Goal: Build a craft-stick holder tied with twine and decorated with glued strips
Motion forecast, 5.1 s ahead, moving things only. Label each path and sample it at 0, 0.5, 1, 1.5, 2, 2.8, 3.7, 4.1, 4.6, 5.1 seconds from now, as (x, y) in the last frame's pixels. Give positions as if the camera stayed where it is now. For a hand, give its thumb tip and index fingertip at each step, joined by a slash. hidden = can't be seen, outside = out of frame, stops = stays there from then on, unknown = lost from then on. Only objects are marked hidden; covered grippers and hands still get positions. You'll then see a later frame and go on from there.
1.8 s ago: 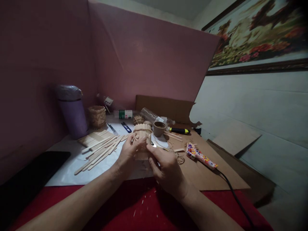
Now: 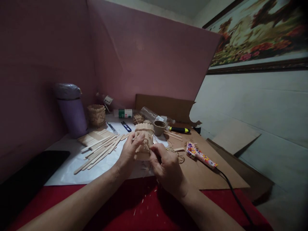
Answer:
craft-stick holder tied with twine: (143, 141) (143, 141) (143, 142) (147, 144) (151, 149) (146, 142) (148, 145) stops
floral-patterned hot glue gun: (198, 154) (198, 154) (198, 154) (198, 154) (198, 154) (196, 153) (188, 146) (175, 145) stops
left hand: (145, 135)/(145, 133) (145, 137)/(143, 134) (145, 136)/(144, 135) (146, 135)/(152, 139) (153, 141)/(153, 141) (146, 138)/(151, 139) stops
right hand: (153, 152)/(149, 153) (152, 153)/(148, 147) (154, 147)/(152, 146) (158, 142)/(156, 144) (163, 137)/(160, 137) (201, 157)/(196, 150) (183, 154)/(187, 168) (168, 160)/(166, 160) (170, 164)/(170, 162) (168, 160)/(167, 158)

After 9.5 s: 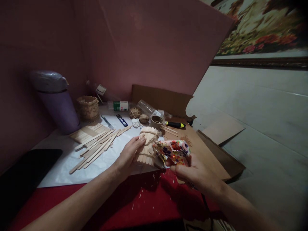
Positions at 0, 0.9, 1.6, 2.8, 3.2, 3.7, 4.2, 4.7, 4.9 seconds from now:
floral-patterned hot glue gun: (175, 151) (175, 153) (176, 156) (175, 157) (177, 156) (202, 139) (190, 148) (195, 151) (195, 151)
right hand: (171, 166)/(168, 165) (170, 167)/(173, 171) (171, 170)/(170, 171) (171, 172)/(171, 175) (171, 169)/(169, 171) (192, 145)/(192, 148) (184, 145)/(181, 144) (165, 141)/(161, 142) (165, 141)/(162, 144)

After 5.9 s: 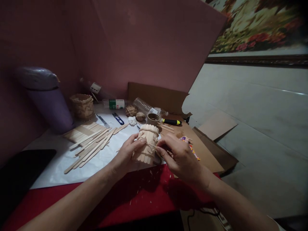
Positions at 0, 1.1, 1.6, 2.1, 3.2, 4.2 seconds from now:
left hand: (146, 138)/(148, 134) (149, 139)/(148, 134) (153, 144)/(148, 133) (149, 142)/(145, 133) (146, 140)/(144, 133) (145, 139)/(143, 133)
right hand: (160, 147)/(159, 151) (156, 145)/(159, 150) (156, 146)/(160, 152) (157, 148)/(156, 150) (153, 149)/(149, 148) (152, 153)/(147, 153)

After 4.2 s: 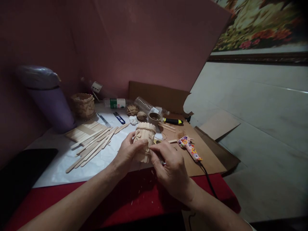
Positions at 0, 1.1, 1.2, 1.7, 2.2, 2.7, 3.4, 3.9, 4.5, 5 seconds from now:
left hand: (147, 139)/(144, 132) (142, 131)/(148, 130) (142, 132)/(147, 130) (148, 140)/(146, 131) (147, 140)/(145, 132) (148, 143)/(146, 129) (149, 145)/(143, 127) (152, 147)/(144, 127) (150, 145)/(146, 128) (150, 144)/(141, 127)
right hand: (153, 152)/(149, 152) (156, 153)/(151, 150) (157, 154)/(151, 150) (152, 157)/(147, 149) (154, 153)/(151, 154) (156, 152)/(153, 153) (156, 148)/(153, 150) (157, 147)/(154, 149) (158, 150)/(154, 151) (153, 147)/(159, 156)

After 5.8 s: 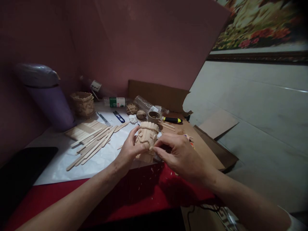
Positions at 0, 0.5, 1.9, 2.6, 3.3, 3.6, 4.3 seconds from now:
craft-stick holder tied with twine: (147, 141) (148, 143) (151, 147) stops
left hand: (149, 143)/(141, 125) (146, 143)/(146, 127) (152, 147)/(154, 133) (152, 150)/(153, 133) (151, 150)/(153, 133) (152, 151)/(153, 133) (153, 144)/(152, 132)

